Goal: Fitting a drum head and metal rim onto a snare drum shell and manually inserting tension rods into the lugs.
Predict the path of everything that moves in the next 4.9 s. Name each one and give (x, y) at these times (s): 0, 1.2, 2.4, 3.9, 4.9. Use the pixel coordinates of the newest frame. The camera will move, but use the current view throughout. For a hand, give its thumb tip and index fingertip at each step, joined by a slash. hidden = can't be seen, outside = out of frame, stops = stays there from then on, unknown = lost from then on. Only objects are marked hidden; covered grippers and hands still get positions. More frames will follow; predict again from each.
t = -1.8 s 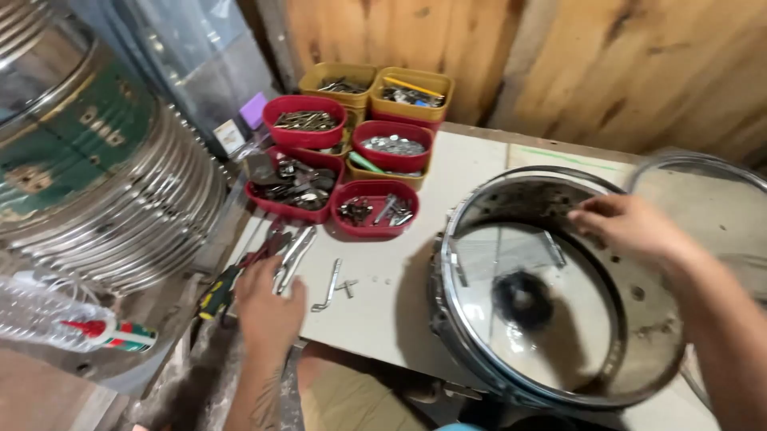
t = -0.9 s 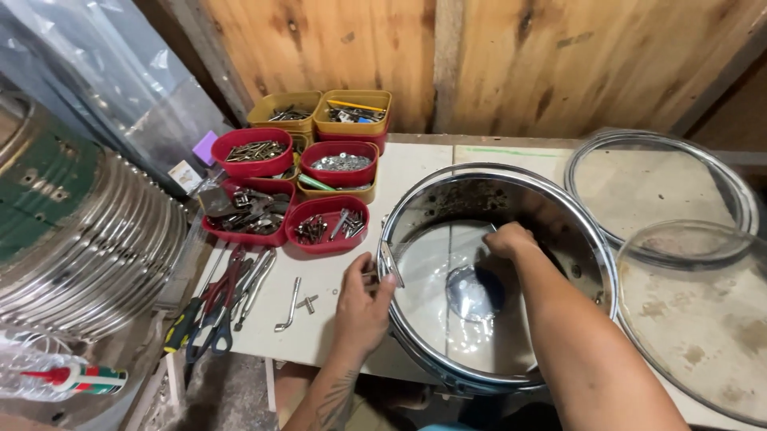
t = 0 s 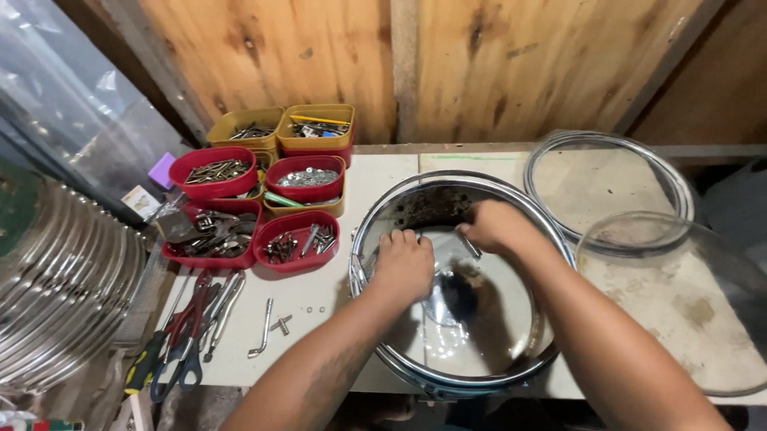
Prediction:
chrome drum rim: (461, 278) (477, 263) (464, 235) (487, 217) (453, 205)
metal snare wires: (437, 249) (495, 223) (533, 249) (489, 210) (421, 204)
clear stained drum head: (677, 302) (677, 302) (677, 302) (677, 302) outside
left hand: (426, 267)/(420, 244) (448, 253)/(450, 227) (576, 290)/(569, 189) (508, 233)/(499, 165) (459, 219)/(426, 153)
right hand: (461, 226)/(469, 222) (602, 240)/(604, 248) (582, 167)/(561, 148) outside outside

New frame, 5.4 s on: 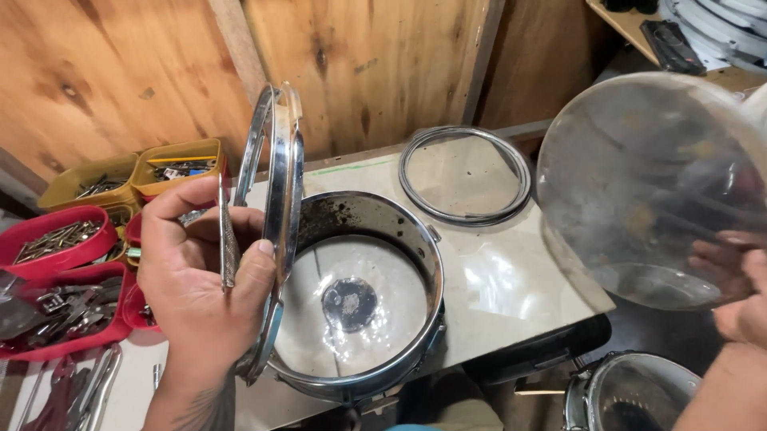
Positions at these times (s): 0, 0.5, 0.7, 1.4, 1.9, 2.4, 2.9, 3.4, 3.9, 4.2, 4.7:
chrome drum rim: (270, 227) (237, 229) (234, 224) (216, 223) (253, 224) (333, 270) (351, 272) (361, 281) (359, 277) (360, 279) (351, 282)
metal snare wires: (225, 235) (186, 230) (189, 230) (161, 228) (226, 221) (356, 231) (218, 186) (331, 182) (348, 252) (340, 272) (331, 275)
clear stained drum head: (653, 192) (553, 245) (449, 269) (356, 285) (348, 287) stops
left hand: (263, 239)/(212, 188) (223, 239)/(164, 188) (223, 240)/(165, 188) (200, 239)/(136, 186) (255, 241)/(209, 183) (378, 254)/(350, 186) (250, 204)/(214, 145) (341, 221)/(331, 159) (410, 225)/(399, 196) (441, 259)/(402, 204) (226, 292)/(207, 288)
right hand: (749, 252)/(733, 239) (658, 211)/(635, 209) (560, 206)/(539, 208) (429, 220)/(426, 223) (435, 217)/(434, 214) (425, 215)/(429, 197) (434, 254)/(430, 221) (448, 255)/(444, 228) (453, 250)/(448, 225) (447, 255)/(444, 232) (439, 250)/(441, 230)

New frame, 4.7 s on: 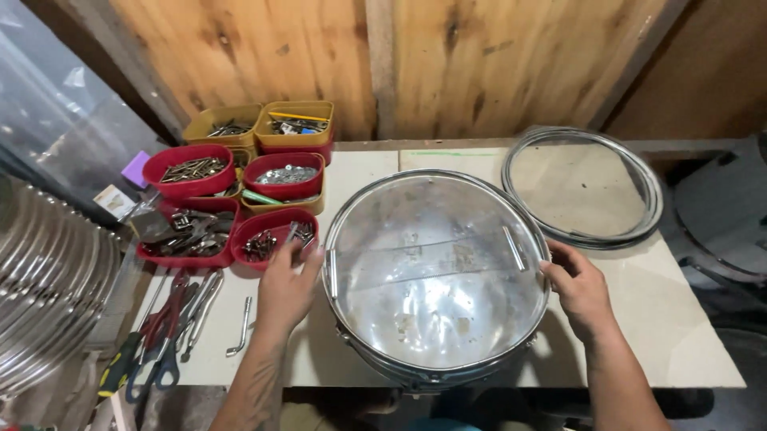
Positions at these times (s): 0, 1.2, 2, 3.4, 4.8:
chrome drum rim: (436, 271) (439, 274) (439, 273) (445, 274) (459, 276)
left hand: (327, 252)/(308, 242) (319, 283)/(323, 260) (324, 278)/(322, 254) (318, 309)/(316, 290) (334, 338)/(331, 322)
right hand: (542, 263)/(547, 242) (547, 276)/(547, 248) (547, 283)/(547, 256) (508, 250)/(538, 215) (511, 240)/(536, 208)

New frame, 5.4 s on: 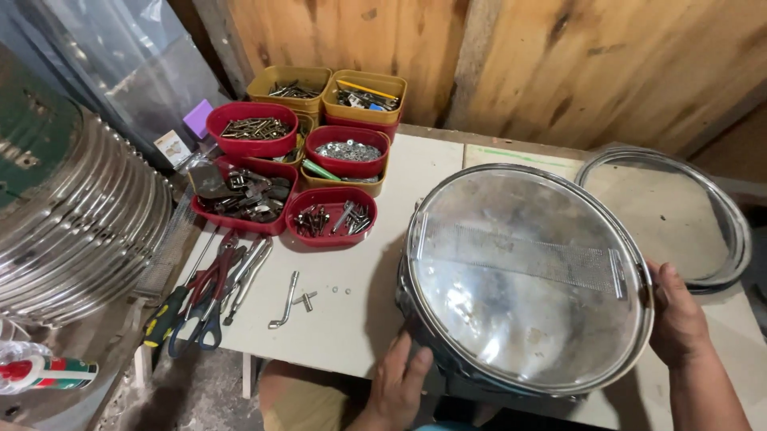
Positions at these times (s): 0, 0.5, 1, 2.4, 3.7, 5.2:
chrome drum rim: (530, 280) (507, 234) (508, 229) (479, 218) (485, 218) (486, 220)
metal snare wires: (519, 256) (519, 256) (519, 256) (519, 256) (486, 219) (489, 220)
clear stained drum head: (530, 280) (509, 235) (510, 229) (479, 218) (488, 219) (488, 219)
snare drum shell: (523, 290) (503, 250) (504, 244) (475, 233) (484, 234) (484, 234)
left hand: (423, 346)/(423, 320) (395, 214)/(394, 217) (389, 219)/(388, 212) (383, 233)/(358, 215) (475, 313)/(466, 286) (474, 313)/(466, 288)
right hand: (668, 265)/(618, 262) (652, 319)/(612, 293) (595, 345)/(581, 321) (476, 370)/(487, 325) (490, 315)/(502, 296) (502, 317)/(508, 299)

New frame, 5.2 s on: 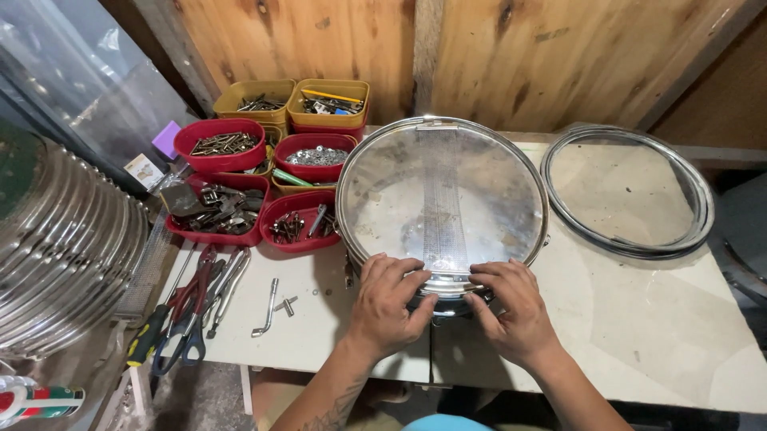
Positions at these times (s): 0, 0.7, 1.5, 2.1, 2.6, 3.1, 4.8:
chrome drum rim: (441, 206) (436, 208) (438, 208) (440, 209) (440, 209) (428, 213) (382, 230)
metal snare wires: (443, 206) (439, 207) (440, 207) (440, 208) (440, 208) (432, 208) (372, 225)

